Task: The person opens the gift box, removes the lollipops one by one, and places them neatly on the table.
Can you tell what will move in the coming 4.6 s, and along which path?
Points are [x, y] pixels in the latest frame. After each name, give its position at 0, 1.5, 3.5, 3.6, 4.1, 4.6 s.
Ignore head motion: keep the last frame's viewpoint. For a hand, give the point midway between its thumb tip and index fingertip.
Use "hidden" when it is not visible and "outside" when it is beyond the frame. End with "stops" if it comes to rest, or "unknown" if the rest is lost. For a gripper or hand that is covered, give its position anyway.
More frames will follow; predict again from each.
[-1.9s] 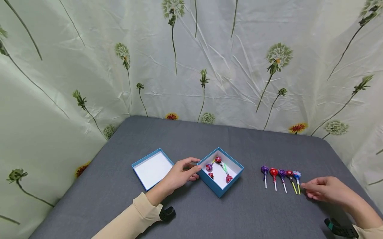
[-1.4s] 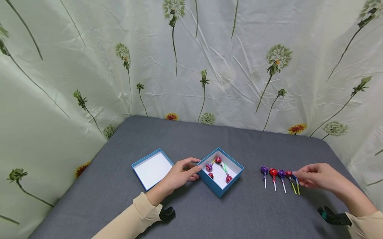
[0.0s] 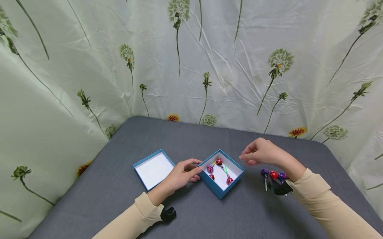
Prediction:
right hand: [240, 161] [219, 172] [214, 175] [214, 175] [218, 173] [222, 171]

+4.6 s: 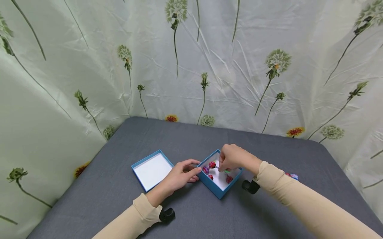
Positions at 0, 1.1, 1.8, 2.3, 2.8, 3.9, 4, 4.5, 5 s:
red lollipop with green stick: [215, 166] [246, 164] [266, 181] [269, 199] [269, 201] [270, 199] [270, 199] [270, 203] [270, 203]
right hand: [220, 171] [248, 173] [268, 193] [269, 210] [269, 214] [269, 215] [269, 215] [274, 208] [258, 177]

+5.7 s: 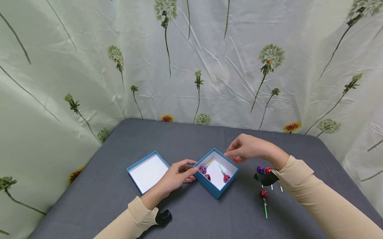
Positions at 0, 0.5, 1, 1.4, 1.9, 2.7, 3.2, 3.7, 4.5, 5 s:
right hand: [224, 158] [215, 158] [209, 162] [208, 166] [210, 169] [208, 167] [207, 167] [208, 164] [214, 166] [221, 165]

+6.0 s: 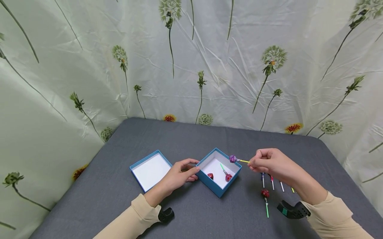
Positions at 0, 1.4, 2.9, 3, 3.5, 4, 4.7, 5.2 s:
purple lollipop with yellow stick: [236, 160] [279, 182] [280, 199] [279, 199] [279, 198] [280, 198] [278, 198] [275, 198]
right hand: [252, 165] [297, 197] [286, 219] [285, 219] [283, 219] [284, 219] [281, 217] [281, 218]

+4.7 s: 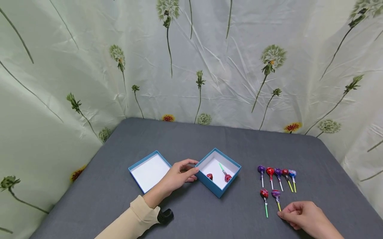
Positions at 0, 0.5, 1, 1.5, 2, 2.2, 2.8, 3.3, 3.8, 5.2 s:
purple lollipop with yellow stick: [277, 199] [275, 200] [277, 209] stops
right hand: [280, 217] [280, 217] [284, 199] [229, 168] [208, 173] [205, 177] [206, 172] [209, 167] [217, 172] [216, 176]

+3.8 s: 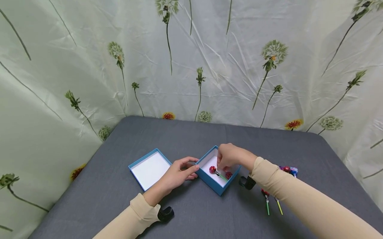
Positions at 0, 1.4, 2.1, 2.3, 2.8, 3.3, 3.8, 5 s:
red lollipop with green stick: [216, 172] [211, 171] [213, 166] [216, 163] [228, 158] [245, 157] [261, 163] [289, 199]
right hand: [218, 170] [217, 174] [222, 171] [225, 169] [233, 167] [251, 169] [266, 175] [291, 212]

